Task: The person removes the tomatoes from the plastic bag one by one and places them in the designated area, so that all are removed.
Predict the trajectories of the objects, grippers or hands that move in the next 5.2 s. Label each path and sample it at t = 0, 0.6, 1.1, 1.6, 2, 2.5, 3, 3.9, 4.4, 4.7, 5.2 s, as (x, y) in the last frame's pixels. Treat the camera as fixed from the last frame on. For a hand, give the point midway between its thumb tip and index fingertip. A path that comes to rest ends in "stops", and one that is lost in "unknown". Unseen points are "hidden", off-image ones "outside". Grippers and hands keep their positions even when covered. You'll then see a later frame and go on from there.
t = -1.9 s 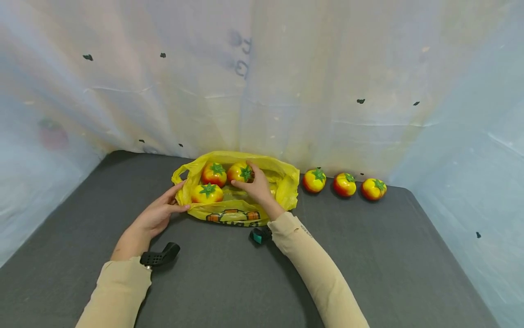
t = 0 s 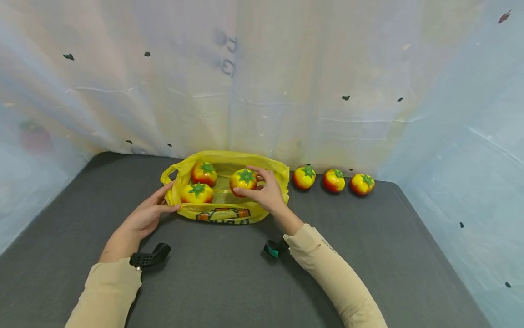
red and yellow tomato: (243, 182) (259, 182) (272, 187) (286, 190) (296, 191) (302, 195) stops
right hand: (238, 179) (252, 179) (264, 184) (279, 186) (291, 188) (299, 191) (301, 193) (304, 178) (292, 174) (284, 174) (264, 174)

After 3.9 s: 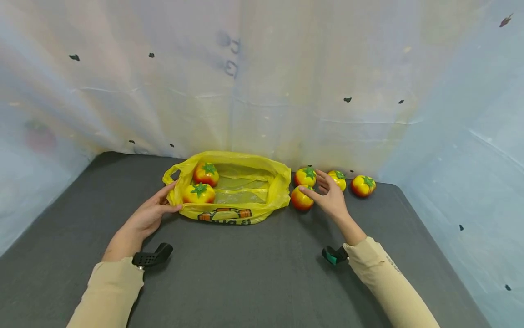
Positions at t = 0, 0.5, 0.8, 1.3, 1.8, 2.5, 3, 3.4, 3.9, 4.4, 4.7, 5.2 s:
right hand: (306, 179) (294, 175) (285, 174) (266, 174) (249, 176) (223, 180) (212, 183) (203, 185) (195, 188) (195, 191) (195, 191) (200, 190)

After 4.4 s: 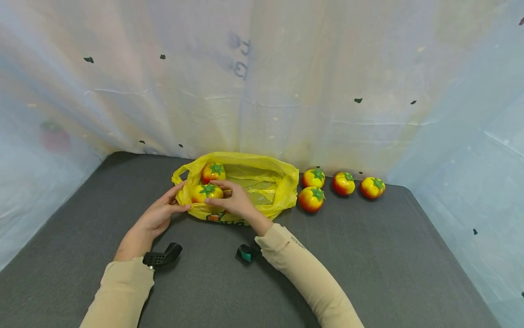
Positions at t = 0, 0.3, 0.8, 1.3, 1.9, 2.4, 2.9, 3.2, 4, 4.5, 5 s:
red and yellow tomato: (207, 195) (207, 195) (212, 193) (222, 192) (236, 191) (249, 193) (266, 191) (276, 191) (300, 190) (315, 191) (332, 192)
right hand: (203, 191) (203, 191) (209, 190) (219, 189) (233, 187) (246, 189) (264, 188) (274, 187) (299, 188) (315, 188) (332, 189)

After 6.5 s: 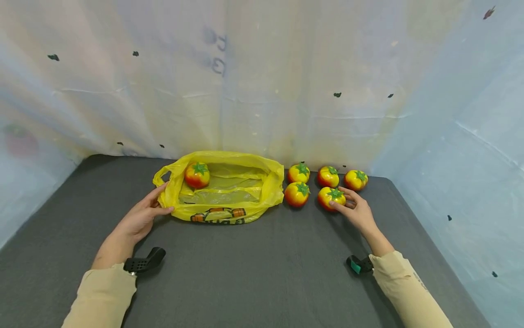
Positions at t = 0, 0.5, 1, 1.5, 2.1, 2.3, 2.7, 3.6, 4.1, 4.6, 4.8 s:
right hand: (332, 195) (336, 196) (346, 183) (340, 176) (316, 173) (309, 173) (296, 173) (267, 175) (246, 177) (227, 174) (222, 174)

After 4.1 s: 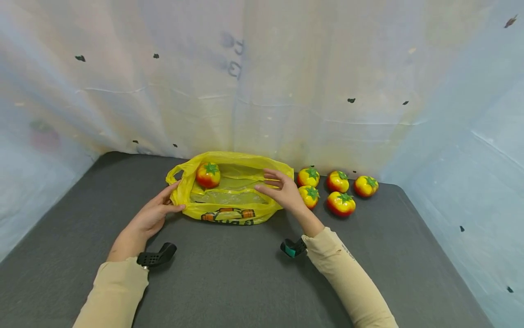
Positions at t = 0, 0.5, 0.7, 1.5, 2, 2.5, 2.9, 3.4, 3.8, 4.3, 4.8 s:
red and yellow tomato: (208, 175) (208, 175) (208, 175) (208, 175) (208, 176) (208, 176) (209, 175) (207, 177) (207, 181) (216, 184) (235, 187)
right hand: (257, 179) (238, 175) (233, 175) (215, 174) (208, 171) (204, 170) (203, 171) (200, 174) (200, 178) (211, 181) (231, 186)

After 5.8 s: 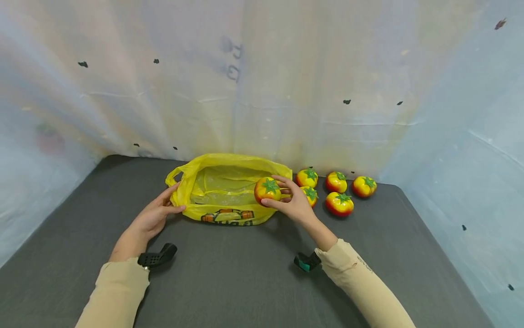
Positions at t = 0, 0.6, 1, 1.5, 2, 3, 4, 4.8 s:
red and yellow tomato: (268, 190) (285, 191) (302, 190) (320, 188) (333, 187) (363, 188) (369, 202) (369, 206)
right hand: (264, 188) (284, 189) (300, 187) (318, 185) (332, 185) (365, 183) (370, 196) (370, 202)

